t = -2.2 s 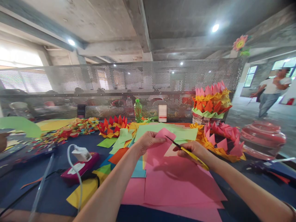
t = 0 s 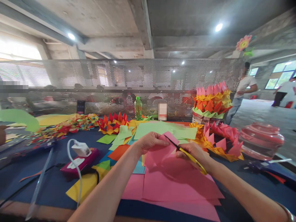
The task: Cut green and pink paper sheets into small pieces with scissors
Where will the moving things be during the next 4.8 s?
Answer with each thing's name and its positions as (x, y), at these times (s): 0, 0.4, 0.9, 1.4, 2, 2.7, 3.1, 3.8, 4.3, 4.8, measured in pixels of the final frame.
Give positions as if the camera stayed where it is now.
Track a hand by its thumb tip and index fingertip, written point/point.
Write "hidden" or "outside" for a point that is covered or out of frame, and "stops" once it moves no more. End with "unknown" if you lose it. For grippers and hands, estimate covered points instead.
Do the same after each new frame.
yellow-handled scissors: (185, 152) (184, 155) (184, 154) (187, 145) (200, 136) (200, 137) (195, 141) (192, 142) (197, 140) (198, 138)
small pink paper square: (160, 151) (160, 153) (160, 154) (161, 151) (181, 129) (180, 131) (175, 136) (173, 140) (180, 136) (182, 135)
small pink paper square: hidden hidden hidden hidden hidden hidden hidden (170, 142) (165, 133) (160, 129)
pink paper scrap: (172, 138) (172, 140) (173, 141) (170, 139) (168, 137) (164, 137) (125, 129) (120, 136) stops
left hand: (170, 145)/(170, 145) (172, 148)/(173, 147) (173, 150)/(175, 149) (172, 143)/(171, 144) (163, 137)/(164, 136) (164, 138)/(164, 133) (145, 134)/(142, 129) (174, 142)/(171, 144) (163, 135)/(165, 136) (156, 134)/(159, 133)
right hand: (173, 154)/(182, 159) (173, 156)/(182, 159) (173, 155)/(184, 158) (176, 144)/(180, 150) (189, 132)/(197, 138) (188, 132)/(197, 140) (184, 136)/(193, 145) (182, 139)/(188, 148) (186, 135)/(193, 144) (188, 135)/(195, 144)

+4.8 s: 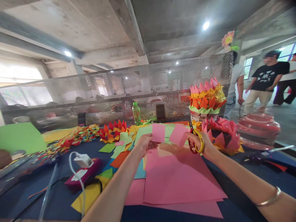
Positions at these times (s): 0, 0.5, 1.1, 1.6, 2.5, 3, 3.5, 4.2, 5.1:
yellow-handled scissors: (195, 136) (193, 137) (191, 140) (189, 141) (186, 145) (186, 143) (184, 147) stops
large pink paper sheet: (180, 179) (180, 179) (180, 179) (180, 179) (180, 179) (178, 174) (167, 166) (167, 160) (177, 175)
small pink paper square: (179, 135) (178, 137) (175, 140) (167, 141) (165, 144) (165, 144) hidden hidden hidden
small pink paper square: (158, 133) (165, 145) (165, 148) (166, 142) (164, 147) hidden hidden hidden hidden
pink paper scrap: hidden hidden hidden hidden hidden (154, 135) (157, 131) (162, 126) (160, 128)
left hand: (155, 138)/(158, 136) (161, 144)/(165, 143) (163, 137)/(163, 139) (163, 142)/(162, 145) (155, 155)/(154, 145) (159, 142)/(160, 143) unknown
right hand: (185, 135)/(193, 143) (183, 134)/(192, 145) (182, 137)/(190, 145) (180, 139)/(184, 145) (181, 145)/(185, 148) (178, 144)/(178, 142) (175, 153)/(177, 145) (179, 154)/(178, 148) (178, 144)/(181, 152)

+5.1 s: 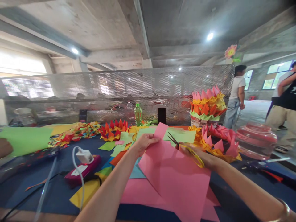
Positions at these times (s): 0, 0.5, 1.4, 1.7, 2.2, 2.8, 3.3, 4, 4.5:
yellow-handled scissors: (185, 150) (182, 155) (183, 156) (183, 156) (183, 157) (182, 156) (183, 157) (186, 152) (183, 187)
large pink paper sheet: (176, 176) (179, 182) (180, 184) (178, 182) (179, 184) (179, 186) (180, 188) (181, 186) (193, 214)
pink paper scrap: (162, 129) (167, 134) (169, 136) (170, 134) (169, 136) (168, 137) (174, 139) (177, 150) (178, 157)
left hand: (162, 140)/(161, 140) (168, 145)/(168, 145) (169, 146)/(168, 147) (168, 143)/(168, 146) (168, 142)/(166, 146) (169, 144)/(168, 146) (172, 147)/(170, 151) (166, 137)/(167, 143) (174, 158)/(175, 152)
right hand: (179, 145)/(181, 154) (173, 157)/(180, 159) (172, 158)/(182, 160) (173, 157)/(183, 159) (172, 157)/(182, 159) (172, 159)/(181, 159) (172, 156)/(185, 159) (176, 157)/(181, 156) (185, 214)/(177, 203)

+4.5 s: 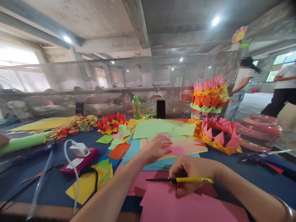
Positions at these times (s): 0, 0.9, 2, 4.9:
yellow-handled scissors: (180, 180) (180, 182) (186, 160) hidden
large pink paper sheet: (190, 205) (190, 209) (180, 194) hidden
pink paper scrap: (177, 150) (179, 152) (122, 130) (118, 135)
left hand: (172, 151)/(173, 145) (177, 156)/(176, 155) (123, 134)/(117, 129) unknown
right hand: (182, 208)/(173, 196) (185, 212)/(176, 199) (177, 175)/(180, 173) unknown

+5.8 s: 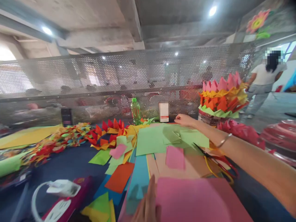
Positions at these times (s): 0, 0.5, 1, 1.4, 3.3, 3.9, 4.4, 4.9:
yellow-handled scissors: (214, 160) (212, 159) (216, 142) (222, 145) hidden (229, 143) (229, 144) (225, 141)
large pink paper sheet: hidden (181, 192) (186, 151) (184, 152) hidden (197, 131) (197, 132) (194, 136)
small pink paper square: (175, 157) (175, 157) (175, 157) (175, 157) (175, 157) (176, 156) (172, 152) (159, 136)
right hand: (175, 121)/(175, 120) (217, 160)/(217, 161) (217, 152)/(216, 147) (217, 143)/(219, 148) unknown

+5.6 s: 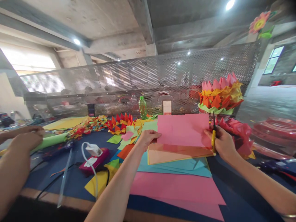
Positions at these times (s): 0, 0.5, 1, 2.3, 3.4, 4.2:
large pink paper sheet: (184, 130) (184, 131) (184, 131) (185, 131) (186, 130) (179, 141)
small pink paper square: (165, 127) (165, 128) (165, 128) (165, 128) (156, 144) hidden
left hand: (164, 135)/(159, 136) (163, 135)/(159, 136) (163, 135)/(159, 135) (165, 136)/(163, 134) (152, 129)/(152, 126) (159, 127)/(159, 121)

